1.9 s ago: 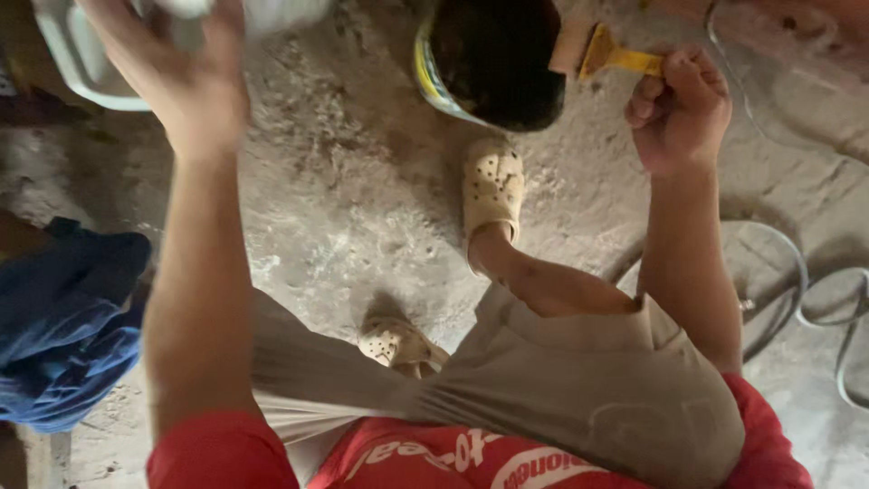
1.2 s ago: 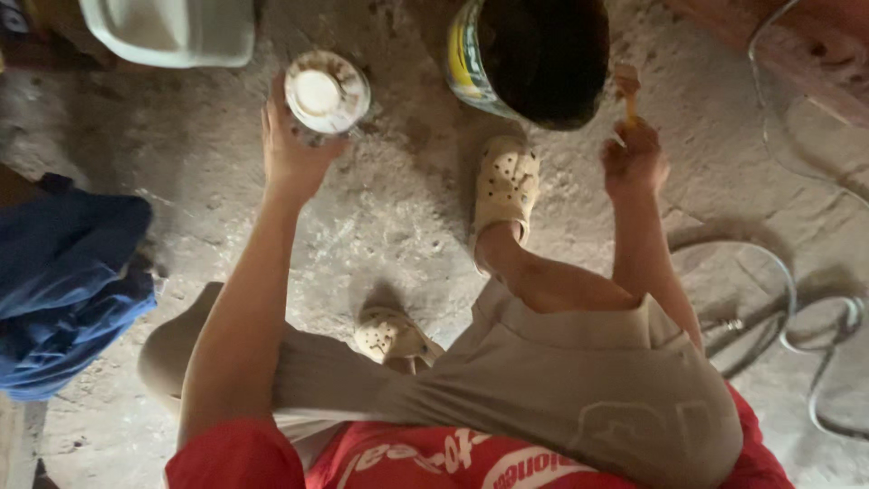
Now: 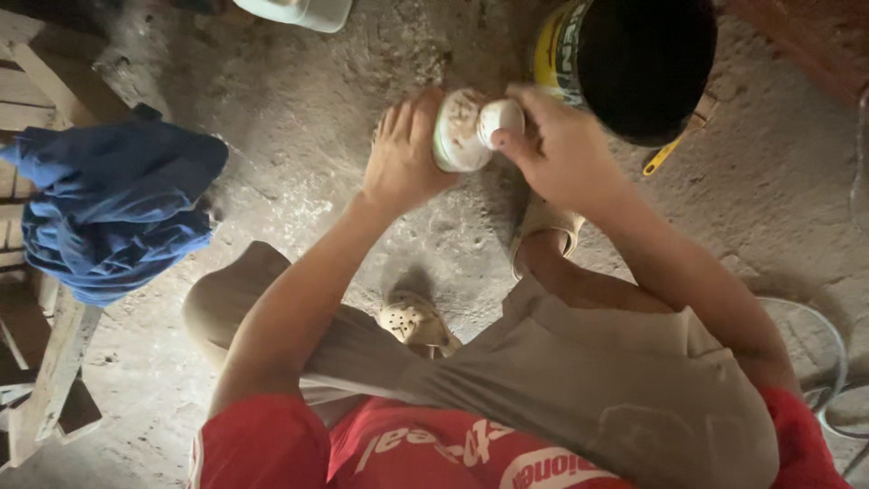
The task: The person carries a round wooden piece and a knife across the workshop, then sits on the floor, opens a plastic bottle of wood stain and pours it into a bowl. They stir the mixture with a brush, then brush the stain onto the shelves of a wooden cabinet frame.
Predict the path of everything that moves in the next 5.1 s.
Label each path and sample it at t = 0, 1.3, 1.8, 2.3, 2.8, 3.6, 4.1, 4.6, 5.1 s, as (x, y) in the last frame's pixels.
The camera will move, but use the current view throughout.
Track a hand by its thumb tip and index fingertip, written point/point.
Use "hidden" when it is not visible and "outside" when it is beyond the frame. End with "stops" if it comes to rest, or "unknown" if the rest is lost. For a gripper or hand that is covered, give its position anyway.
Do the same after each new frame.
white plastic bottle: (458, 132) (471, 152) (481, 151) (479, 153) (473, 139) (519, 46) (518, 44) (526, 38) (530, 35)
white bottle cap: (501, 124) (513, 149) (529, 146) (537, 148) (622, 131) (722, 105) (716, 97) stops
left hand: (461, 163)/(438, 88) (466, 183)/(463, 108) (479, 185)/(480, 106) (473, 189)/(479, 109) (476, 173)/(469, 91) (497, 90)/outside (501, 93)/outside (510, 99)/outside (515, 103)/outside
right hand: (494, 138)/(513, 91) (526, 166)/(507, 135) (541, 165)/(522, 128) (545, 168)/(535, 134) (602, 142)/(631, 103) (696, 125)/(748, 75) (692, 120)/(740, 64) stops

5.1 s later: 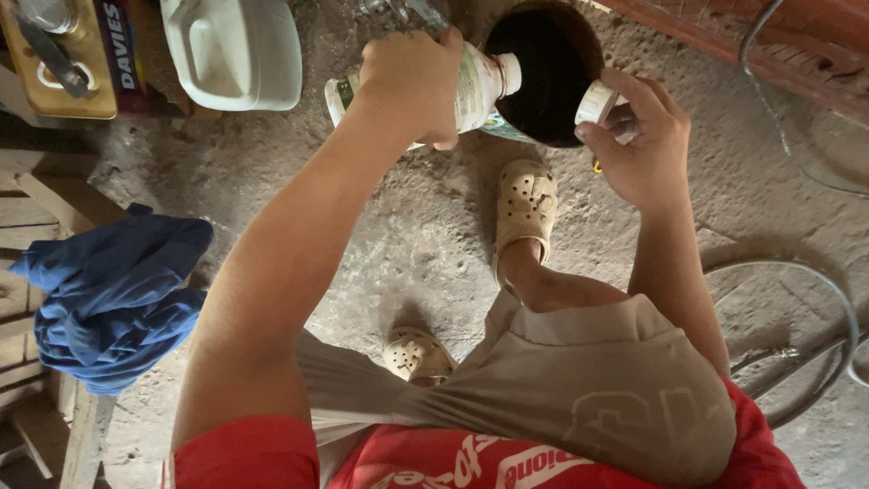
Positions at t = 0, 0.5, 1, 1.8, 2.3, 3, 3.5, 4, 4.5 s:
white plastic bottle: (432, 90) (439, 87) (437, 96) (420, 101) (420, 126) (425, 156) (409, 194) (416, 205) (425, 208)
white bottle cap: (597, 105) (604, 103) (608, 102) (622, 95) (605, 103) (525, 158) (444, 189) (448, 194) (457, 196)
left hand: (435, 146)/(445, 31) (442, 144)/(448, 35) (435, 142)/(441, 44) (429, 145)/(402, 63) (434, 157)/(398, 82) (435, 181)/(404, 113) (413, 226)/(407, 159) (416, 239)/(416, 171) (419, 244)/(423, 175)
right hand: (586, 128)/(608, 74) (590, 127)/(615, 73) (596, 128)/(616, 71) (611, 123)/(641, 65) (597, 136)/(618, 80) (521, 183)/(525, 132) (458, 207)/(444, 178) (461, 219)/(440, 177) (462, 221)/(449, 172)

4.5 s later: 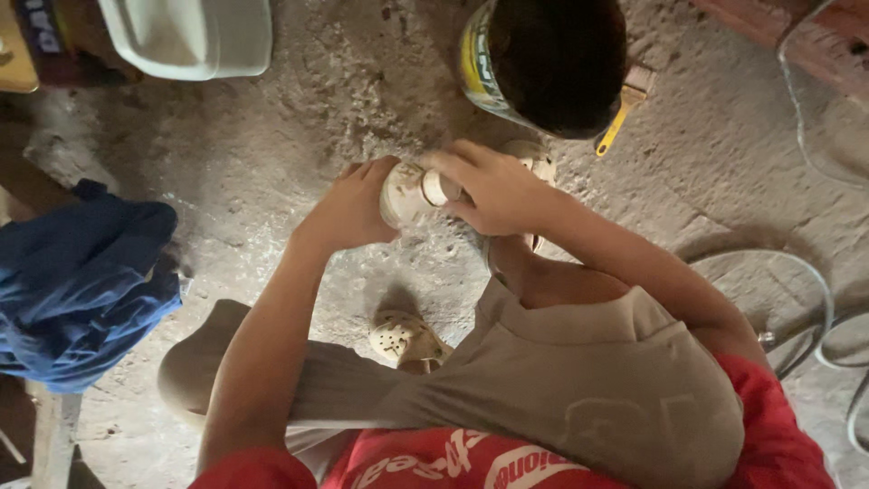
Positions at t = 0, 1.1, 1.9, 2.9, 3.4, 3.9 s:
left hand: (397, 234)/(400, 160) (407, 220)/(414, 144) (406, 226)/(410, 149) unknown
right hand: (442, 215)/(428, 161) (457, 189)/(441, 126) (451, 199)/(443, 137) (598, 152)/(616, 149) (588, 146)/(611, 143) (607, 147)/(612, 151)

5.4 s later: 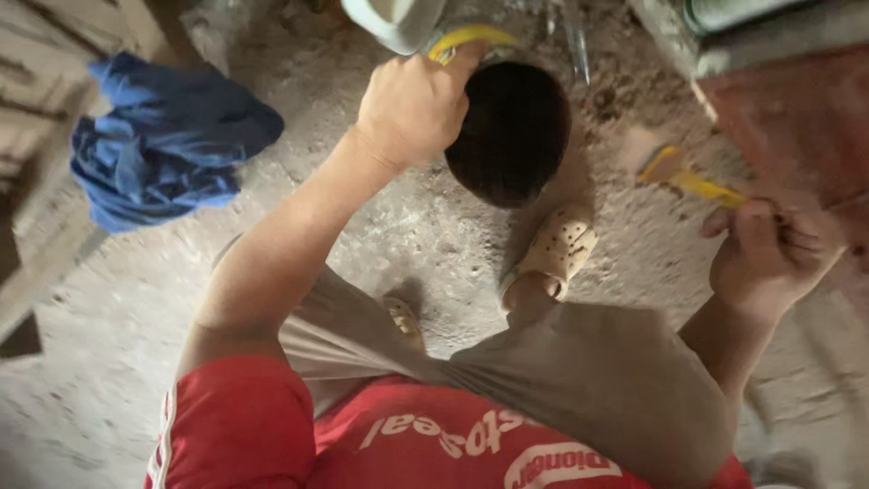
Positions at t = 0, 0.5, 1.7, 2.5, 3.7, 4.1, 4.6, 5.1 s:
yellow-handled paintbrush: (683, 177) (407, 195) hidden hidden hidden hidden outside outside
green and yellow paint can: (500, 115) (346, 136) outside outside outside outside outside outside
left hand: (454, 90)/(479, 37) (328, 148)/(322, 52) outside outside outside outside outside outside
right hand: (753, 201)/(735, 203) (457, 226)/(411, 203) outside outside outside outside outside outside

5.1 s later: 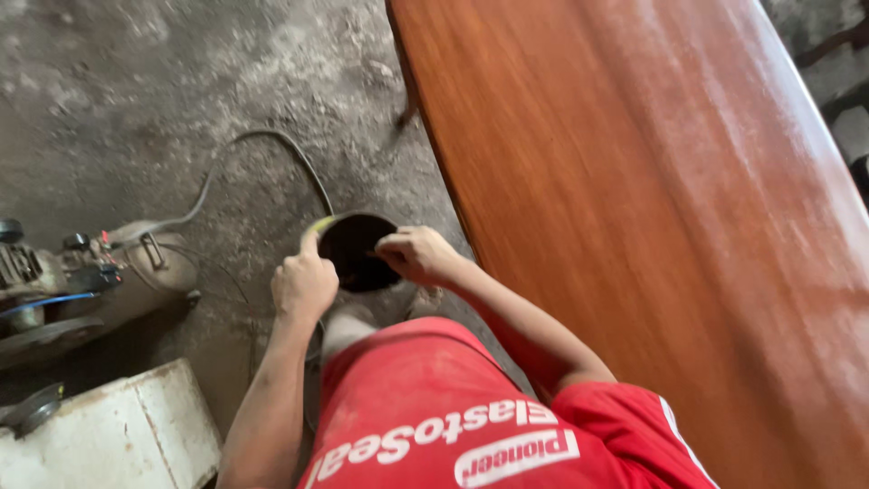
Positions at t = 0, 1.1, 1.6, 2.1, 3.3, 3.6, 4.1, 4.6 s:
yellow-handled paintbrush: (372, 254) (279, 48) (286, 5) (296, 11) (296, 39) (297, 38) outside outside
green and yellow paint can: (356, 253) (284, 65) (288, 31) (281, 43) (296, 54) (300, 58) (286, 7) outside
left hand: (319, 261)/(311, 233) (241, 71)/(233, 46) (238, 35)/(240, 14) (236, 31)/(237, 11) (248, 39)/(251, 21) (251, 45)/(256, 25) (232, 0)/outside outside
right hand: (383, 258)/(379, 253) (298, 50)/(289, 35) (297, 23)/(292, 12) (302, 38)/(300, 26) (305, 61)/(300, 47) (304, 63)/(299, 51) (298, 11)/outside outside

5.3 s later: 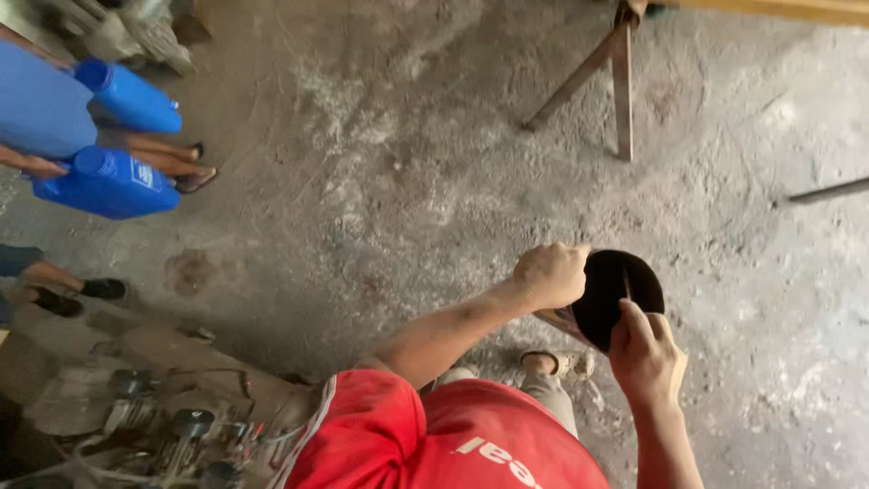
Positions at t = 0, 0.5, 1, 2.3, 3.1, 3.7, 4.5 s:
yellow-handled paintbrush: (627, 289) (828, 209) outside outside outside outside outside
green and yellow paint can: (607, 300) (782, 223) outside outside outside outside outside
left hand: (570, 261)/(573, 247) (737, 199)/(749, 174) outside outside outside outside outside
right hand: (623, 314)/(620, 297) (822, 247)/(826, 223) outside outside outside outside outside

